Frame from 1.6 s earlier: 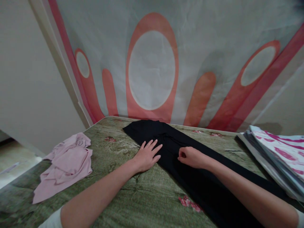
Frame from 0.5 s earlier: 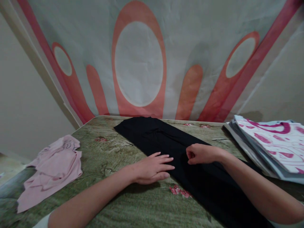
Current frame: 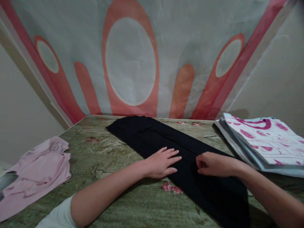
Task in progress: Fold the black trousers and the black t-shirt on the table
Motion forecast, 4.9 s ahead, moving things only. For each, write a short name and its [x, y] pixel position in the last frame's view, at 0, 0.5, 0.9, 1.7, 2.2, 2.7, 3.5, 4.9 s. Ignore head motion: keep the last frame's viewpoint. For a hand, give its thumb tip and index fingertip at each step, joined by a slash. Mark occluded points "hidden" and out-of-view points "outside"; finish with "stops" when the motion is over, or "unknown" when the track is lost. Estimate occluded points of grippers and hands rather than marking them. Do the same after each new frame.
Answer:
black trousers: [182, 155] [186, 158] [188, 158] [185, 157] [185, 158] [185, 157] [184, 155] [175, 153]
right hand: [202, 172]/[203, 172] [237, 188]/[234, 188] [229, 177]/[227, 176] [232, 181]/[227, 183] [232, 184]/[221, 179] [247, 198]/[225, 184] [229, 182]/[225, 178] unknown

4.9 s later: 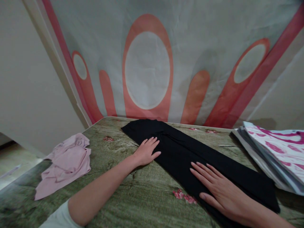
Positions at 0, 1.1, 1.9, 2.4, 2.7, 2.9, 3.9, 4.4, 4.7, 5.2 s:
black trousers: [187, 158] [186, 158] [186, 157] [188, 159] [191, 163] [191, 162] [181, 160] [180, 159] stops
left hand: [160, 152]/[160, 141] [160, 143]/[163, 142] [154, 137]/[156, 132] [155, 141]/[153, 133] [164, 150]/[161, 139] [161, 145]/[160, 138] [140, 135]/[140, 130] [132, 132]/[131, 134] [129, 132]/[132, 130] [128, 136]/[132, 133]

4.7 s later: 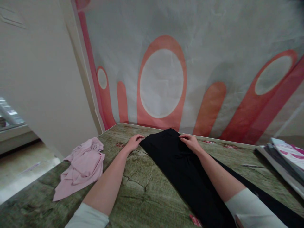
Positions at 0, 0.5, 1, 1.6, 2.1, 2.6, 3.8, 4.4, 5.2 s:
black trousers: [194, 174] [193, 173] [193, 174] [193, 175] [195, 174] [195, 175] [201, 177] [201, 176] [204, 175]
left hand: [141, 139]/[144, 138] [140, 143]/[144, 140] [143, 139]/[144, 140] [147, 139]/[147, 138] [166, 152]/[165, 143] [144, 138]/[144, 137] [181, 167]/[184, 154] [182, 167]/[179, 154] [181, 169]/[181, 151]
right hand: [181, 139]/[179, 137] [182, 136]/[180, 134] [183, 139]/[180, 136] [183, 141]/[181, 137] [182, 141]/[181, 137] [183, 141]/[182, 138] [192, 151]/[189, 145] [181, 135]/[183, 132] [197, 151]/[194, 148]

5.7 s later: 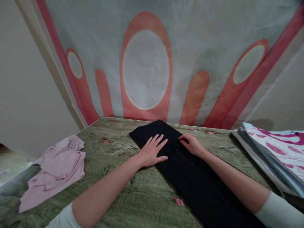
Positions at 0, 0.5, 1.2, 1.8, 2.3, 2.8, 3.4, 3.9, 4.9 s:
right hand: [182, 141]/[179, 139] [179, 146]/[172, 143] [178, 144]/[174, 143] [179, 144]/[173, 142] [171, 141]/[171, 142] [180, 126]/[180, 125] [165, 133]/[161, 128] unknown

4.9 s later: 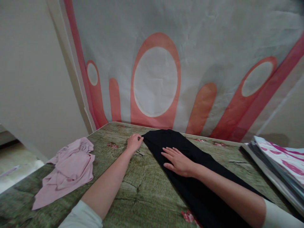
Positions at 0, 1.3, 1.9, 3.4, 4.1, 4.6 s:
black trousers: [194, 179] [180, 173] [179, 172] [179, 171] [181, 175] [183, 179]
left hand: [143, 138]/[141, 139] [154, 132]/[157, 128] [157, 130]/[159, 130] [158, 128]/[157, 127] [158, 140]/[158, 134] [147, 152]/[148, 143]
right hand: [166, 165]/[162, 153] [177, 161]/[174, 150] [178, 159]/[175, 149] [178, 159]/[177, 147] unknown

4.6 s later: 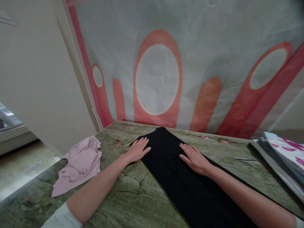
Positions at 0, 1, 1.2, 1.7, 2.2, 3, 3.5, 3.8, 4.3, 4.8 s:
left hand: [150, 149]/[150, 141] [136, 145]/[134, 145] [136, 143]/[135, 144] [136, 143]/[134, 145] [137, 144]/[134, 145] [137, 143]/[136, 143] [136, 142]/[136, 142] [134, 140]/[136, 140] [136, 143]/[136, 141] [135, 139]/[136, 141]

